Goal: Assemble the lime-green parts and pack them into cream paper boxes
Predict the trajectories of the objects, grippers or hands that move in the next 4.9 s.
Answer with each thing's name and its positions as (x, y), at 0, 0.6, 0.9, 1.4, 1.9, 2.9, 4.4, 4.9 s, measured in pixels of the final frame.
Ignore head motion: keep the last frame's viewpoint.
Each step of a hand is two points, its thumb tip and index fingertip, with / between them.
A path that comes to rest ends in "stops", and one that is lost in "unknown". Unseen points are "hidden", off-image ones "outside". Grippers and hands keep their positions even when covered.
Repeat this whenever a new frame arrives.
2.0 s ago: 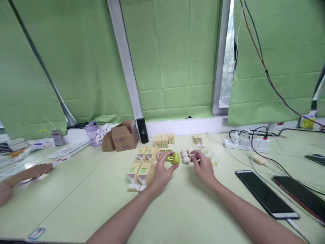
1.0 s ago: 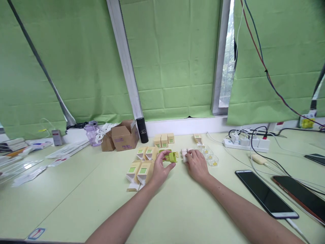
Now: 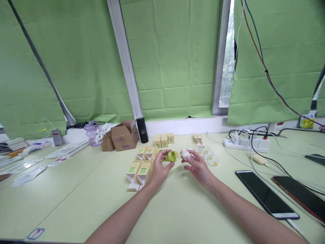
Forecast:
lime-green cap with gold ring: (171, 157) (172, 158) (173, 158) (175, 161) (176, 161) (178, 159) (175, 160) (176, 161)
small white insert: (185, 155) (185, 157) (182, 158) (181, 160) (181, 161) (182, 160) (179, 163) (180, 163)
left hand: (174, 162)/(170, 152) (175, 163)/(171, 153) (174, 164)/(172, 154) (176, 167)/(174, 156) (177, 168)/(176, 156) (176, 163)/(176, 153) (181, 162)/(178, 155) (181, 163)/(179, 155)
right hand: (187, 157)/(188, 153) (184, 160)/(184, 155) (183, 161)/(182, 154) (181, 162)/(181, 158) (180, 160)/(179, 159) (182, 159)/(182, 158) (182, 166)/(175, 158) (182, 166)/(177, 156)

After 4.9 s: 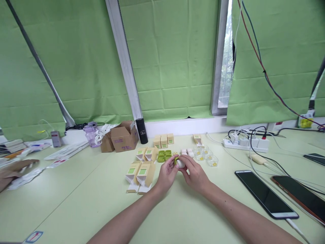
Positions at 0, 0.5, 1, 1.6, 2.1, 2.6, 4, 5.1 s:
lime-green cap with gold ring: (176, 161) (175, 163) (176, 162) (180, 157) (183, 157) (175, 154) (167, 155) (171, 156)
small white insert: (180, 163) (179, 164) (180, 162) (183, 154) hidden hidden hidden (176, 155)
clear plastic case: (213, 161) (213, 161) (213, 161) (213, 161) (213, 161) hidden (186, 166) (181, 164)
left hand: (181, 164)/(179, 156) (183, 164)/(180, 157) (181, 164)/(179, 155) (171, 158)/(170, 150) (179, 161)/(184, 152) (177, 157)/(173, 153) (171, 152)/(171, 154) (174, 154)/(175, 157)
right hand: (182, 167)/(177, 157) (183, 167)/(176, 160) (182, 167)/(178, 156) (183, 159)/(183, 153) (188, 153)/(183, 157) (205, 158)/(207, 157) (185, 172)/(186, 161) (182, 166)/(182, 159)

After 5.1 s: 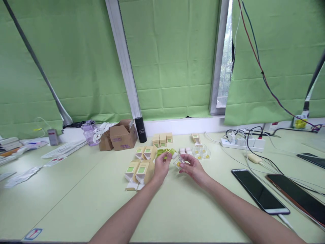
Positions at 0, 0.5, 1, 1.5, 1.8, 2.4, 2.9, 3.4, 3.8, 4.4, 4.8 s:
lime-green cap with gold ring: (169, 155) (173, 155) (176, 156) (176, 158) (176, 158) (178, 158) (179, 158) (181, 155) (183, 155) (180, 157) (178, 160)
clear plastic case: (179, 163) (179, 162) (179, 161) (178, 164) (177, 165) (178, 163) (180, 163) (182, 158) (184, 158) (181, 160) (179, 163)
right hand: (180, 164)/(180, 158) (180, 164)/(181, 157) (181, 164)/(182, 157) (179, 166)/(181, 154) (179, 166)/(180, 154) (180, 165)/(181, 153) (181, 162)/(181, 155) (187, 157)/(184, 150) (188, 157)/(186, 152) (184, 160)/(187, 150) (181, 165)/(184, 151)

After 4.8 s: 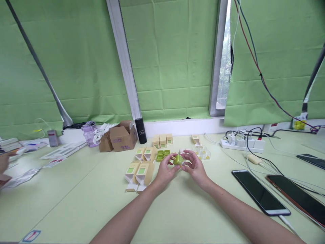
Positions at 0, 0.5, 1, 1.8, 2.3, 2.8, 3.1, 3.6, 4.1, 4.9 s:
lime-green cap with gold ring: (178, 160) (179, 166) (180, 171) (183, 173) stops
clear plastic case: (179, 163) (180, 171) (182, 178) stops
cream paper box with green label: (196, 140) (196, 140) (195, 138) (187, 123) (171, 145) (171, 147) (176, 149) (182, 164) (180, 166) (174, 151)
left hand: (181, 165)/(177, 155) (182, 174)/(181, 163) (186, 180)/(185, 168) (176, 159)/(175, 155) (172, 154)/(172, 148) (172, 155)/(171, 147) (175, 160)/(170, 147) (178, 166)/(176, 155) (178, 167)/(176, 159) (174, 159)/(168, 148)
right hand: (181, 166)/(185, 152) (196, 147)/(194, 143) (195, 143)/(195, 144) (190, 137)/(194, 126) (179, 168)/(176, 151) (183, 168)/(177, 158) (185, 162)/(185, 150) (187, 167)/(183, 155) (192, 162)/(191, 150) (190, 162)/(189, 150)

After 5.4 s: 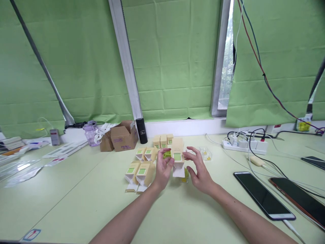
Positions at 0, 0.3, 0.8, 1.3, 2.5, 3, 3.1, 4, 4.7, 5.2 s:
left hand: (174, 158)/(169, 151) (175, 157)/(171, 151) (175, 160)/(173, 151) (179, 162)/(177, 154) (180, 165)/(180, 153) (182, 166)/(178, 152) (180, 164)/(178, 152) (177, 160)/(175, 155) (178, 161)/(176, 156) (180, 163)/(176, 155)
right hand: (189, 166)/(184, 154) (190, 166)/(182, 156) (188, 163)/(184, 153) (187, 163)/(183, 154) (188, 159)/(186, 153) (187, 160)/(185, 153) (187, 161)/(184, 154) (185, 164)/(182, 157) stops

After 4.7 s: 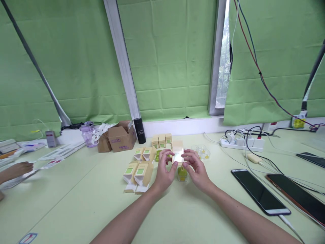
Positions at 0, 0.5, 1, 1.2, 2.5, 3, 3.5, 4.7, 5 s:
lime-green cap with gold ring: (182, 173) (182, 173) (182, 173) (182, 173) (181, 172) (186, 166) (189, 163) (185, 152) (182, 157)
clear plastic case: (182, 179) (182, 179) (182, 179) (182, 179) (182, 178) (185, 172) (189, 167) (182, 155) (180, 160)
cream paper box with green label: (178, 153) (178, 153) (178, 153) (178, 153) (169, 150) (172, 156) hidden (180, 171) (180, 171)
left hand: (176, 161)/(174, 156) (178, 163)/(174, 155) (177, 161)/(175, 155) (177, 160)/(174, 155) (171, 155)/(166, 151) (172, 163)/(169, 153) unknown
right hand: (184, 162)/(182, 157) (183, 163)/(182, 156) (183, 162)/(181, 156) (183, 162)/(181, 157) (182, 169)/(178, 160) (188, 172)/(185, 166) (191, 168)/(189, 163) (187, 156)/(186, 148) (185, 161)/(181, 152)

